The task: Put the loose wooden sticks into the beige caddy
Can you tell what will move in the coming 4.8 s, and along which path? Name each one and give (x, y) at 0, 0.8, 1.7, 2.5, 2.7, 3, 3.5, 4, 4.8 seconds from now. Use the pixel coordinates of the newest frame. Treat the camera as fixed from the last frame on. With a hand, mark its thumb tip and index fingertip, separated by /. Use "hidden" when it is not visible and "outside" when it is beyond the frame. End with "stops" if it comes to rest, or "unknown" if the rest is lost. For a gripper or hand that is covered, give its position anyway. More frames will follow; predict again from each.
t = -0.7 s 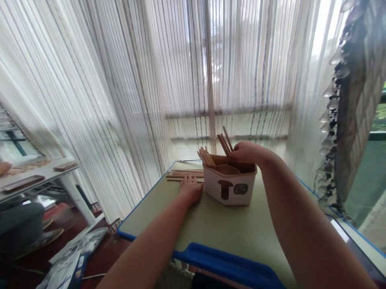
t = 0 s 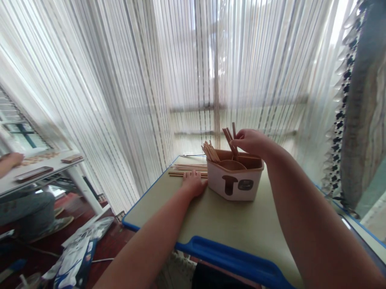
brown wooden chopstick: hidden hidden (182, 183) (181, 185) (181, 179) (183, 170) (194, 158) (199, 159) (222, 141)
brown wooden chopstick: hidden hidden (180, 185) (181, 185) (181, 179) (185, 169) (191, 162) (195, 164) (195, 156)
brown wooden chopstick: hidden hidden (181, 187) (181, 185) (181, 179) (182, 171) (191, 164) (194, 164) (193, 157)
left hand: (208, 180)/(200, 173) (207, 179)/(200, 173) (194, 180)/(195, 177) (194, 177)/(196, 177) (191, 174)/(194, 172) (189, 164)/(189, 166) (193, 163)/(193, 159) (196, 166)/(197, 160) (195, 162)/(195, 159)
right hand: (232, 143)/(235, 144) (232, 142)/(235, 141) (237, 134)/(242, 135) (233, 135)/(237, 132) (233, 135)/(236, 133) (232, 134)/(234, 134) (224, 137)/(225, 137) (212, 144)/(210, 144) (218, 146)/(217, 145)

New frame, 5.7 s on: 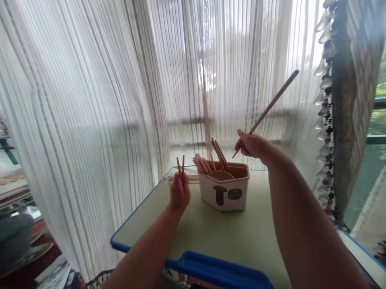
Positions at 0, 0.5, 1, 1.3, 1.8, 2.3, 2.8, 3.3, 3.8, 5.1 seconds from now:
brown wooden chopstick: (265, 113) (259, 122) (239, 134) (243, 131) (238, 143) (229, 155) (229, 155) hidden hidden hidden
brown wooden chopstick: (183, 170) (184, 174) (184, 174) (186, 175) (187, 176) (188, 177) (189, 176) (195, 180) (195, 179) (204, 171)
brown wooden chopstick: (180, 171) (181, 174) (181, 175) (182, 176) (183, 177) (184, 177) (185, 176) (191, 183) (192, 184) (195, 182)
left hand: (184, 176)/(185, 179) (186, 181)/(187, 183) (185, 182)/(186, 184) (186, 183)/(187, 185) (187, 183)/(188, 186) (188, 184)/(188, 188) (188, 184)/(189, 187) (195, 185)/(198, 179) stops
right hand: (237, 128)/(236, 148) (235, 140)/(238, 160) (229, 152)/(234, 160) (234, 148)/(236, 153) (235, 165)/(239, 171) (233, 153)/(236, 159) (227, 151)/(230, 157) (209, 183)/(204, 183) (204, 189)/(202, 188) (215, 158)/(215, 163)

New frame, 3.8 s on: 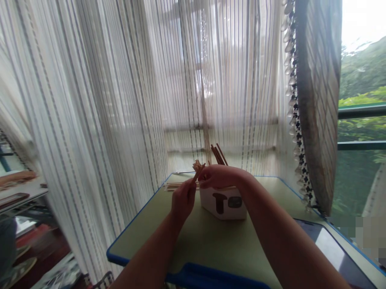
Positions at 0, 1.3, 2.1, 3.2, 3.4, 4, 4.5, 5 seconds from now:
brown wooden chopstick: (194, 179) (202, 171) (217, 153) (253, 113) (251, 115) (223, 151) (232, 142) (235, 156)
left hand: (194, 186)/(197, 179) (196, 185)/(197, 178) (195, 184)/(196, 181) (188, 184)/(186, 175) (188, 185)/(186, 177) (190, 184)/(190, 179) (193, 185)/(193, 184) (194, 185)/(194, 188)
right hand: (201, 187)/(200, 187) (210, 159)/(210, 164) (220, 140)/(219, 147) (235, 133)/(233, 146) (234, 134)/(233, 148) (229, 170)/(233, 173) (230, 160)/(231, 165) (232, 156)/(232, 160)

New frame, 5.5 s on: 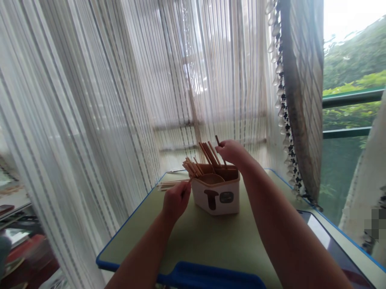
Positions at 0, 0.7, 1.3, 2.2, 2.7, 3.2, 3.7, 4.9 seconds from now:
brown wooden chopstick: (183, 185) (167, 189) (162, 194) (154, 202) (239, 115) (237, 136) (230, 171) (245, 144)
left hand: (189, 187)/(188, 193) (166, 187)/(171, 180) unknown
right hand: (217, 148)/(217, 151) (219, 136)/(219, 132) (200, 155)/(202, 157) (177, 171)/(172, 168) (219, 143)/(220, 149) (227, 153)/(228, 161) (224, 156)/(225, 150) (232, 137)/(237, 152)

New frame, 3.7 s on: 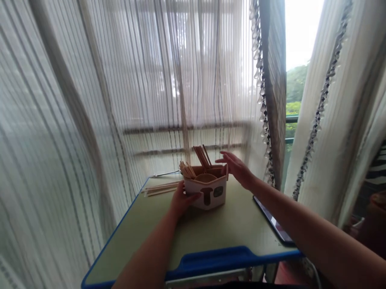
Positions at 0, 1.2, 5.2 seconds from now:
brown wooden chopstick: (227, 170) (244, 148) (224, 158)
left hand: (199, 195)/(189, 183) (201, 208)/(198, 193) (174, 175)/(174, 174)
right hand: (223, 158)/(221, 152) (236, 142)/(237, 154) (227, 181)/(224, 179)

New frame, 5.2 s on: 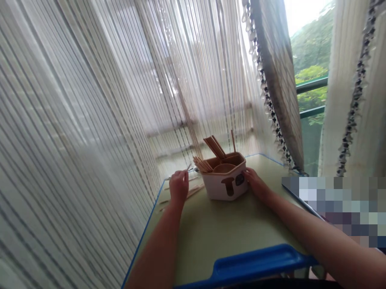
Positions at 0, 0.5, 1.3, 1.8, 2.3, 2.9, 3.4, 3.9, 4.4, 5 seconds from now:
pale bamboo chopstick: (181, 175) (164, 166) (194, 166) (191, 169) (198, 170) hidden hidden hidden hidden hidden
pale bamboo chopstick: hidden hidden hidden hidden hidden hidden hidden (179, 195) (181, 186) (156, 171)
left hand: (186, 173)/(187, 173) (155, 164)/(161, 166) (185, 162)/(188, 164) (189, 164)/(192, 168) (208, 170)/(202, 179) (201, 173)/(195, 170) (194, 188)/(188, 190) (189, 188)/(189, 190) (193, 182)/(191, 186) (149, 167)/(154, 165)
right hand: (243, 170)/(241, 169) (237, 176)/(238, 171) (232, 191)/(233, 178) (232, 191)/(233, 179) (232, 191)/(233, 179) (232, 192)/(234, 179) stops

